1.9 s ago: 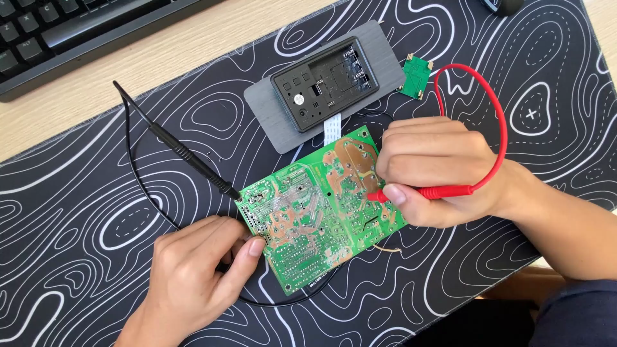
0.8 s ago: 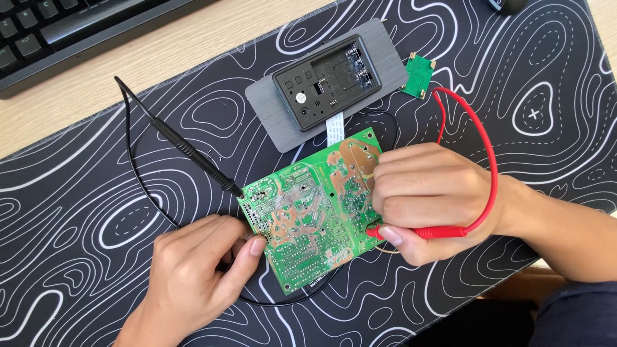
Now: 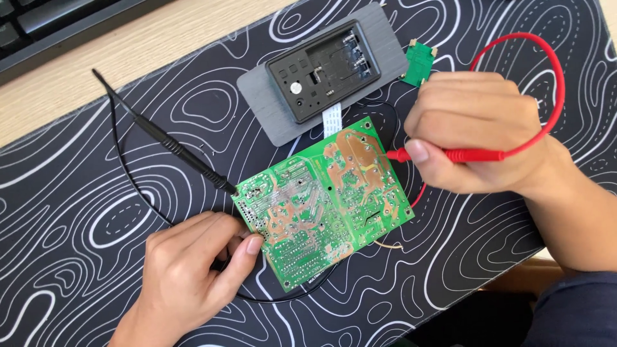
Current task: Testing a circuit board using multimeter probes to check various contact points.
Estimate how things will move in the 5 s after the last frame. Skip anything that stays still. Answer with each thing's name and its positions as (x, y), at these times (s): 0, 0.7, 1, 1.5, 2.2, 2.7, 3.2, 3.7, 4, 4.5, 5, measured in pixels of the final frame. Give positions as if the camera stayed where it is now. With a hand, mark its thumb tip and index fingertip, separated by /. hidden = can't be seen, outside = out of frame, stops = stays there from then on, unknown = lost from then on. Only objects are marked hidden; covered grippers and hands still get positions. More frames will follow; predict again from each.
red multimeter probe: (450, 155) (447, 158) (445, 167) (447, 170) (444, 163) (443, 165) (428, 194) (412, 206) (416, 208) (422, 202) (421, 201)
left hand: (253, 234)/(233, 256) (255, 235)/(234, 255) (254, 236)/(233, 256) (254, 235)/(231, 255) (254, 234)/(229, 256) (252, 234)/(244, 259) (260, 241)/(244, 269) stops
right hand: (408, 134)/(437, 152) (406, 139)/(430, 158) (403, 150)/(428, 164) (406, 150)/(434, 168) (402, 143)/(426, 165) (401, 145)/(427, 168) (389, 185)/(402, 184) (376, 195)/(390, 193) (383, 185)/(403, 189) (388, 175)/(413, 186) (386, 175)/(411, 183)

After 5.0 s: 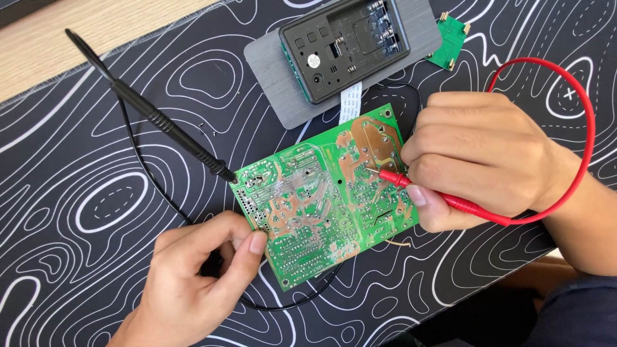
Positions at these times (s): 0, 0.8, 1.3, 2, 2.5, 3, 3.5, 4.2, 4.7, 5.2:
red multimeter probe: (447, 200) (451, 197) (438, 213) (430, 186) (436, 164) (449, 182) (446, 208) (452, 215) (450, 229) (463, 244)
right hand: (411, 169)/(435, 179) (408, 169)/(434, 183) (393, 188)/(414, 196) (395, 176)/(392, 160) (398, 161)/(374, 126) (404, 166)/(378, 152) (398, 181)/(373, 178) (407, 175)/(380, 187) (400, 186)/(373, 200) (403, 199)/(381, 213)

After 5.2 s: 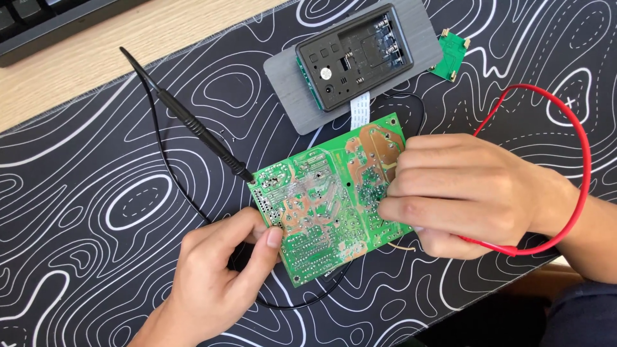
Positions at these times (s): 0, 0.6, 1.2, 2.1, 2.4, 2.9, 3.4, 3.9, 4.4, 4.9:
red multimeter probe: (466, 239) (468, 249) (473, 235) (459, 234) (450, 240) (466, 205) (461, 208) (456, 213) (467, 194) (466, 202)
right hand: (409, 197)/(388, 212) (407, 218)/(385, 221) (416, 200)/(389, 209) (404, 202)/(376, 208) (399, 205)/(373, 209) (417, 169)/(385, 183) (415, 179)/(383, 185) (411, 173)/(380, 187) (424, 153)/(389, 172) (420, 157)/(387, 179)

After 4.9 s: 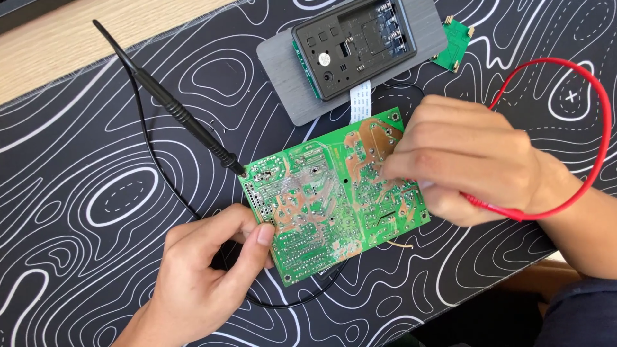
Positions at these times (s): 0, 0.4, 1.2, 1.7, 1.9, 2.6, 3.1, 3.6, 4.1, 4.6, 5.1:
red multimeter probe: (469, 200) (467, 208) (460, 185) (462, 190) (471, 173) (476, 185) (469, 188) (486, 189) (478, 181) (483, 170) (484, 173)
right hand: (423, 152)/(386, 174) (419, 166)/(384, 182) (413, 149)/(393, 168) (420, 150)/(392, 181) (425, 136)/(397, 163) (430, 146)/(398, 179) (425, 149)/(397, 181) (431, 148)/(410, 183) (426, 139)/(397, 175) (428, 135)/(400, 175) (436, 133)/(404, 172)

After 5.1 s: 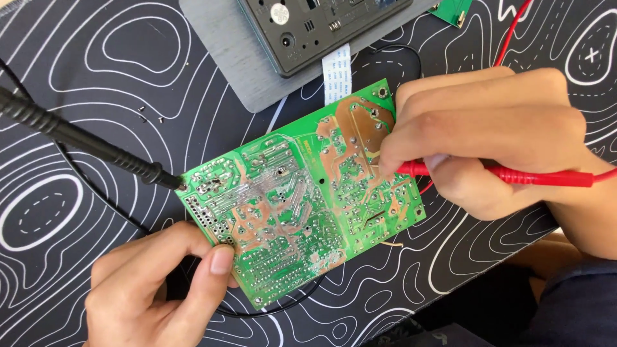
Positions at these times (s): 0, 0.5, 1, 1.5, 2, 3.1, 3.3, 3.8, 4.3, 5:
right hand: (435, 118)/(392, 169) (428, 136)/(403, 182) (443, 124)/(402, 172) (434, 125)/(402, 178) (437, 123)/(396, 169) (429, 129)/(399, 174) (435, 126)/(395, 170) (430, 126)/(396, 172) (432, 125)/(396, 173) (423, 129)/(393, 175)

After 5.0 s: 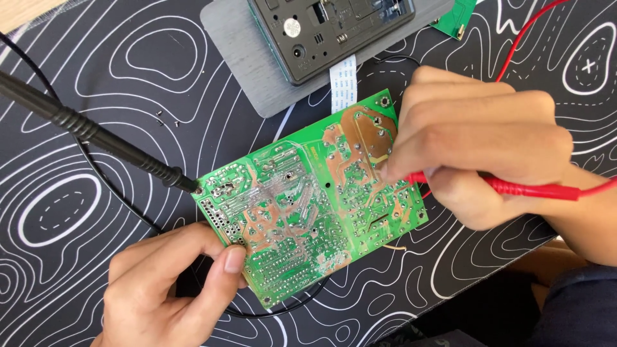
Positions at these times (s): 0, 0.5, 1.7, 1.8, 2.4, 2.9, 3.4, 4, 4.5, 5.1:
red multimeter probe: (492, 184) (480, 159) (466, 146) (460, 149) (466, 145) (468, 146) (470, 152) (471, 155) (472, 159) (476, 162)
right hand: (424, 134)/(396, 178) (427, 109)/(386, 138) (417, 104)/(374, 122) (411, 109)/(369, 120) (417, 101)/(374, 120) (421, 107)/(376, 125) (419, 114)/(377, 130) (420, 120)/(374, 133) (419, 122)/(374, 140) (423, 115)/(378, 148)

